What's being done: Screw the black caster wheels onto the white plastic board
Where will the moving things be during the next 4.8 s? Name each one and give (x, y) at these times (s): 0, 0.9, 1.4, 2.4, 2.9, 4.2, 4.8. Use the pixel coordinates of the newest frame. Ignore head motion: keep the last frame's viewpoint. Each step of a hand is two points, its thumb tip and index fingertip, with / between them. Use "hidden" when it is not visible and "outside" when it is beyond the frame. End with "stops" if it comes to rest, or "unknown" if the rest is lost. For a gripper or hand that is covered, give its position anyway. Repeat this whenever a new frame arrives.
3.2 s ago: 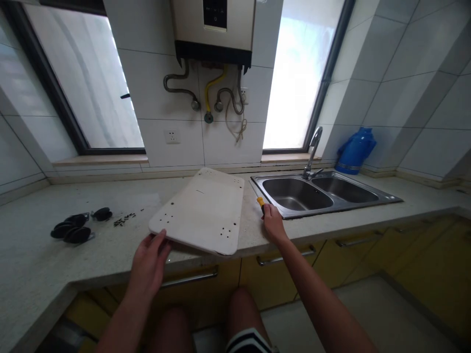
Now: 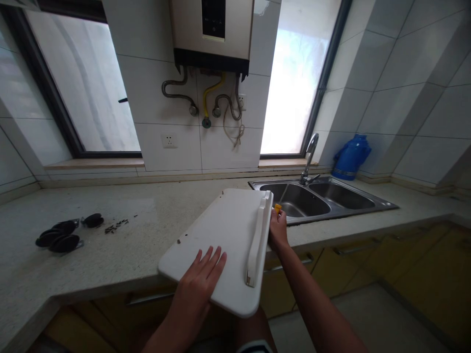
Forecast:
white plastic board: (223, 242) (214, 229) (220, 215) (199, 205) stops
yellow-handled screwdriver: (277, 209) (260, 207) (258, 208) (251, 197) (238, 202) stops
left hand: (194, 293)/(227, 255) (212, 263)/(220, 245) (240, 239)/(226, 223) (222, 226)/(212, 212) (218, 223)/(213, 216) stops
right hand: (270, 208)/(271, 207) (257, 209)/(258, 208) (256, 210)/(256, 210) (245, 197)/(246, 198) (236, 204)/(239, 203) (235, 207)/(240, 202) (234, 208)/(238, 202)

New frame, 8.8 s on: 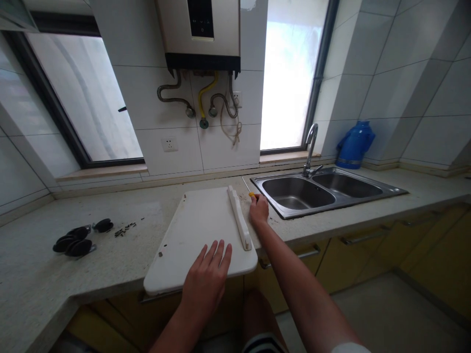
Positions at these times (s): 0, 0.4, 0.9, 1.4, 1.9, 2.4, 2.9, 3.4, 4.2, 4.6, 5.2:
white plastic board: (205, 233) (199, 218) (191, 181) (180, 194) (177, 201) (179, 208) (182, 211) (189, 212) (194, 214) stops
left hand: (210, 277)/(230, 247) (210, 235)/(220, 211) (199, 190)/(188, 185) (176, 184)/(163, 184) (160, 206)/(151, 212) (159, 223)/(153, 227) (164, 229)/(160, 229) (176, 233)/(171, 233) (148, 195)/(153, 190) (92, 236)/(91, 230) (100, 240)/(93, 237)

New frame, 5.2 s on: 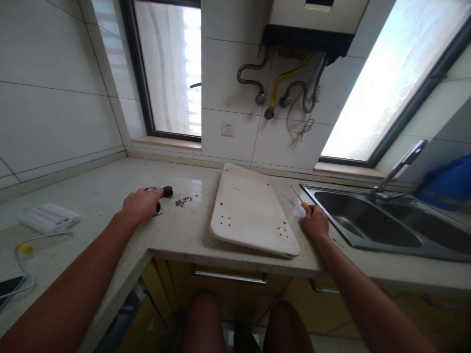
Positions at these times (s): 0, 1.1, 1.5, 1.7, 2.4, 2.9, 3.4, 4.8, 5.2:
black caster wheel: (157, 208) (226, 212) (227, 213) (227, 213) (227, 213) (225, 213) (225, 213) (255, 224) (269, 229)
left hand: (167, 205)/(162, 201) (230, 218)/(228, 206) (233, 221)/(230, 207) (231, 223)/(230, 208) (233, 221)/(229, 208) (231, 223)/(229, 208) (230, 223)/(229, 207) (232, 226)/(232, 214) (265, 240)/(276, 233)

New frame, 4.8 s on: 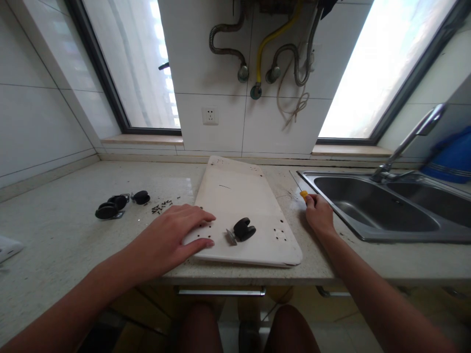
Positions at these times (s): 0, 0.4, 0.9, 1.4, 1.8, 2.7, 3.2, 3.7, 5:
black caster wheel: (242, 231) (262, 232) (207, 211) (211, 215) (213, 222) (212, 218) (213, 220) (211, 220) (203, 215)
left hand: (211, 239)/(213, 221) (257, 249)/(271, 237) (220, 216)/(220, 202) (217, 223)/(224, 210) (221, 226)/(228, 217) (225, 227)/(222, 210) (223, 231)/(219, 216) (222, 230)/(216, 215) (220, 223)/(214, 210)

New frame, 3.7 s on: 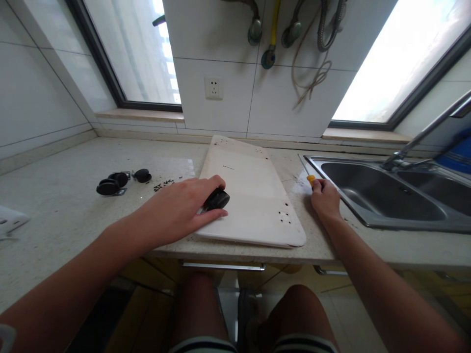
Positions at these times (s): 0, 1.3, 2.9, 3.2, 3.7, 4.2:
black caster wheel: (216, 200) (207, 195) (211, 197) stops
left hand: (227, 211)/(220, 196) (226, 204)/(219, 190) stops

